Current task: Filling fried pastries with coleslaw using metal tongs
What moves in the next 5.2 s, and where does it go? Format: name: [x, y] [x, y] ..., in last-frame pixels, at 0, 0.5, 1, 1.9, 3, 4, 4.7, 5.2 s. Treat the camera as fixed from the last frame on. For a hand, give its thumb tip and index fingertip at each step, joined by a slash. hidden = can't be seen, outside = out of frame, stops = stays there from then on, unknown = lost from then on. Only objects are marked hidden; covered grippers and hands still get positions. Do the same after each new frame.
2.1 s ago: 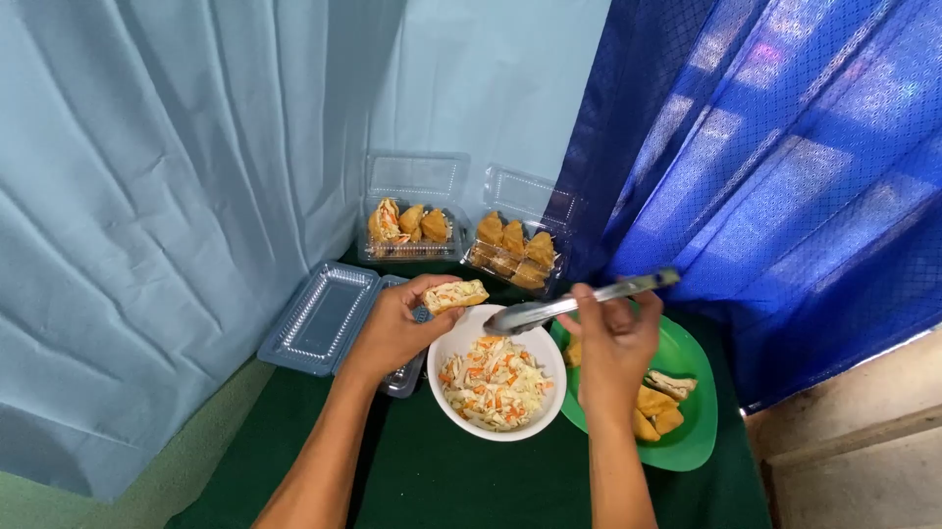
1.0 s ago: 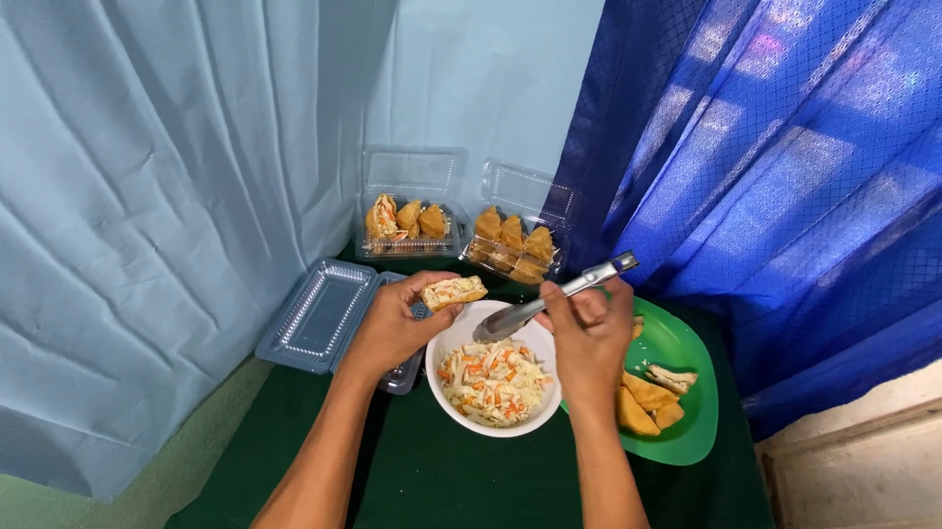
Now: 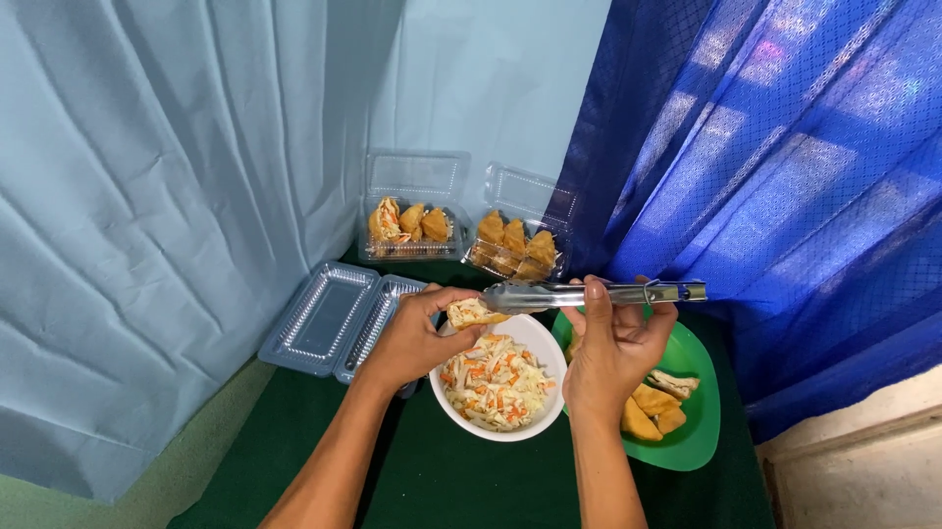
metal tongs: [593, 294] [571, 295] [571, 295] [590, 296] [552, 300] [567, 302] [582, 302] [606, 302]
fried pastry filled with coleslaw: [474, 313] [472, 314] [474, 320] [481, 318] [485, 328] [475, 320] [474, 319] [469, 309]
left hand: [482, 338]/[482, 301] [481, 339]/[483, 301] [484, 341]/[490, 305] [487, 343]/[486, 308] [497, 352]/[496, 312] [494, 341]/[490, 304] [492, 341]/[488, 303] [484, 332]/[482, 292]
right hand: [598, 285]/[647, 283] [585, 283]/[614, 294] [579, 280]/[615, 283] [600, 282]/[641, 283] [569, 284]/[597, 298] [583, 284]/[613, 303] [599, 286]/[626, 305] [629, 287]/[654, 309]

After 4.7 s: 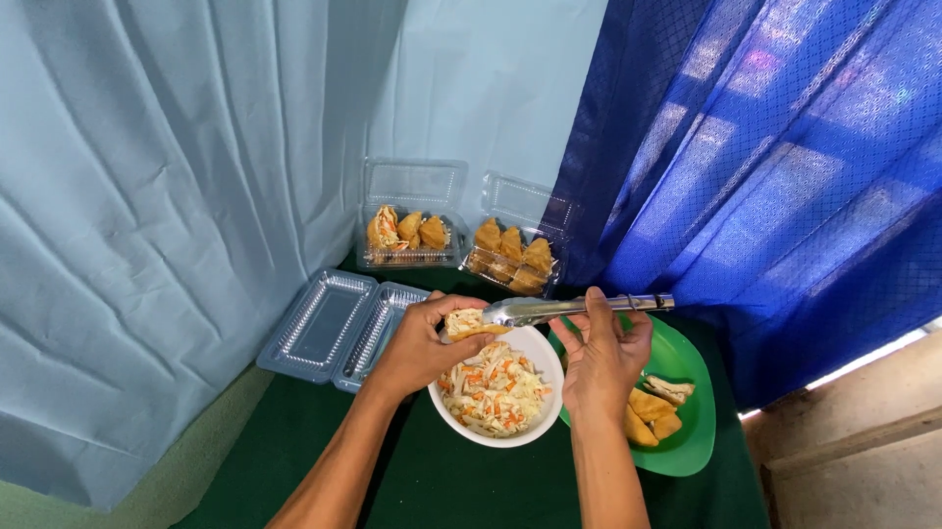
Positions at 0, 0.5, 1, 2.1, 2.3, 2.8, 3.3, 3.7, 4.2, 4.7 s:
metal tongs: [578, 307] [602, 307] [547, 313] [595, 304] [596, 305] [610, 303] [601, 306] [548, 345] [566, 335] [571, 309]
fried pastry filled with coleslaw: [473, 325] [467, 314] [449, 302] [471, 324] [470, 323] [460, 310] [458, 311] [447, 304] [442, 296] [464, 323]
left hand: [490, 346]/[486, 309] [482, 337]/[480, 297] [465, 322]/[458, 287] [485, 348]/[483, 312] [486, 348]/[483, 311] [482, 337]/[479, 299] [480, 334]/[476, 298] [464, 317]/[464, 295] [456, 312]/[454, 284] [478, 343]/[477, 305]
right hand: [595, 291]/[621, 310] [624, 292]/[649, 313] [531, 313]/[569, 289] [599, 299]/[650, 285] [595, 301]/[647, 285] [594, 312]/[652, 291] [597, 318]/[643, 280] [521, 383]/[554, 330] [540, 360]/[564, 321] [604, 306]/[609, 322]

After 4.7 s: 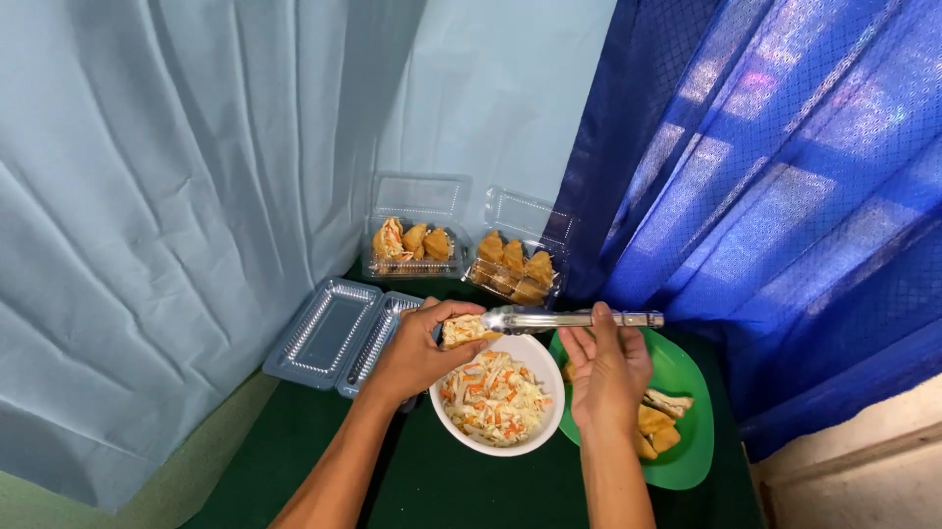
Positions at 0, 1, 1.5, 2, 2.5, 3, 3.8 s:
metal tongs: [573, 319] [551, 321] [599, 320] [557, 324] [531, 331] [594, 321] [584, 321]
fried pastry filled with coleslaw: [468, 331] [471, 340] [458, 315] [453, 312] [456, 314] [459, 319] [465, 326]
left hand: [481, 350]/[481, 313] [486, 357]/[482, 319] [471, 339]/[468, 300] [466, 332]/[463, 297] [469, 335]/[463, 299] [470, 342]/[468, 305] [481, 348]/[476, 312]
right hand: [605, 316]/[610, 333] [580, 304]/[597, 326] [628, 304]/[641, 324] [536, 309]/[570, 330] [524, 324]/[553, 324] [610, 307]/[637, 312] [599, 317]/[633, 319]

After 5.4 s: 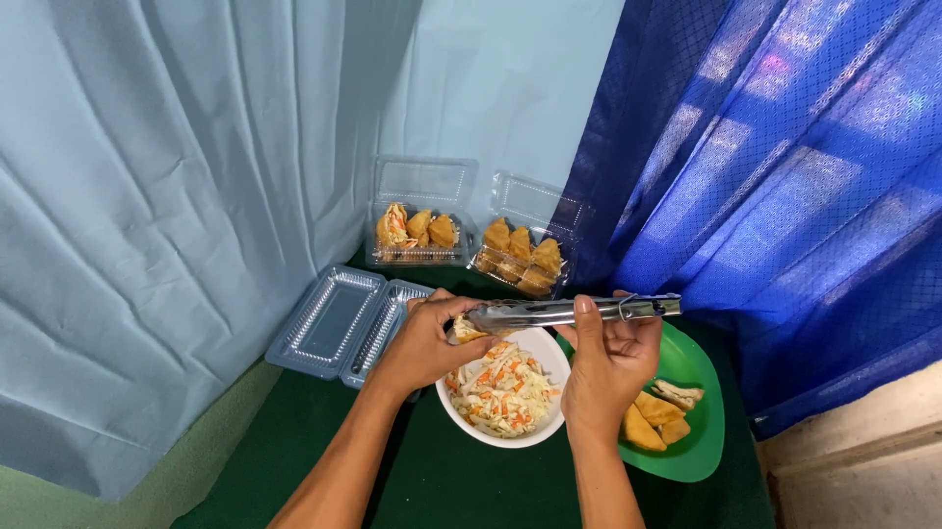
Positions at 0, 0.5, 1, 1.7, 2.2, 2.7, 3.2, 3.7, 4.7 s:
metal tongs: [573, 312] [579, 310] [577, 310] [569, 333] [544, 364] [562, 384] stops
fried pastry filled with coleslaw: [467, 329] [477, 327] [476, 327] [455, 308] [393, 326] [405, 338] [392, 341] [389, 348] [392, 365]
left hand: [492, 348]/[486, 312] [489, 349]/[486, 312] [491, 352]/[486, 314] [465, 329]/[465, 294] [397, 348]/[389, 319] [411, 364]/[409, 330] [398, 365]/[400, 325] [378, 364]/[388, 341] [376, 353]/[369, 370]
right hand: [584, 304]/[614, 295] [606, 304]/[623, 311] [604, 301]/[624, 306] [587, 326]/[634, 310] [590, 359]/[605, 349] [568, 344]/[571, 334] [417, 361]/[403, 335] [415, 366]/[403, 344] [412, 371]/[418, 366]

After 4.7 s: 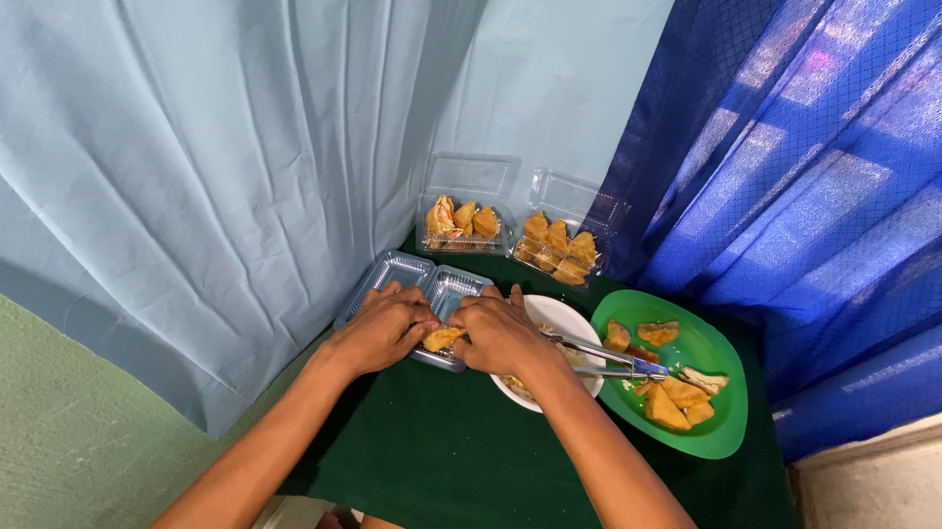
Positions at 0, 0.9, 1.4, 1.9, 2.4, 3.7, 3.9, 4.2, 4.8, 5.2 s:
left hand: [429, 326]/[422, 342] [423, 328]/[419, 342] [424, 324]/[421, 341] [422, 320]/[420, 327] [441, 313]/[436, 317] [612, 346]/[608, 287] [600, 351]/[604, 293] [576, 320]/[583, 276] [474, 339]/[480, 373] [487, 358]/[486, 333]
right hand: [460, 345]/[465, 341] [459, 338]/[452, 336] [457, 332]/[455, 337] [460, 317]/[456, 322] [477, 311]/[478, 317] [580, 306]/[576, 266] [601, 289]/[598, 251] [569, 300]/[573, 258] [585, 346]/[608, 347] [633, 377]/[626, 342]

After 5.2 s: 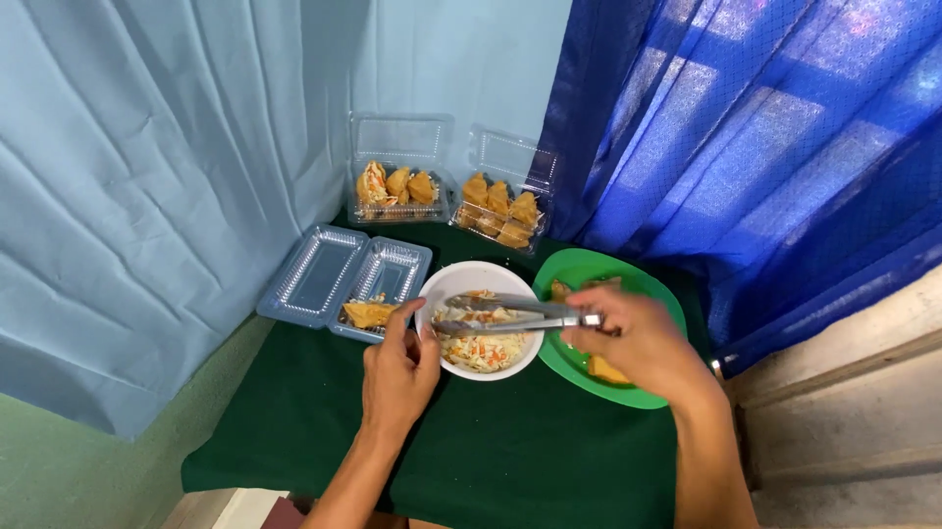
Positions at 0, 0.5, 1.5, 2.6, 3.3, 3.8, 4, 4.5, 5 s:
metal tongs: [518, 316] [555, 266] [544, 272] [554, 279] [559, 284] [540, 288] [545, 280] [575, 289] [553, 287]
right hand: [575, 338]/[568, 303] [552, 257]/[567, 242] [543, 273]/[564, 254] [548, 282]/[563, 248] [554, 286]/[568, 251] [546, 280]/[565, 248] [540, 278]/[560, 248] [576, 281]/[596, 247] [553, 287]/[574, 251]

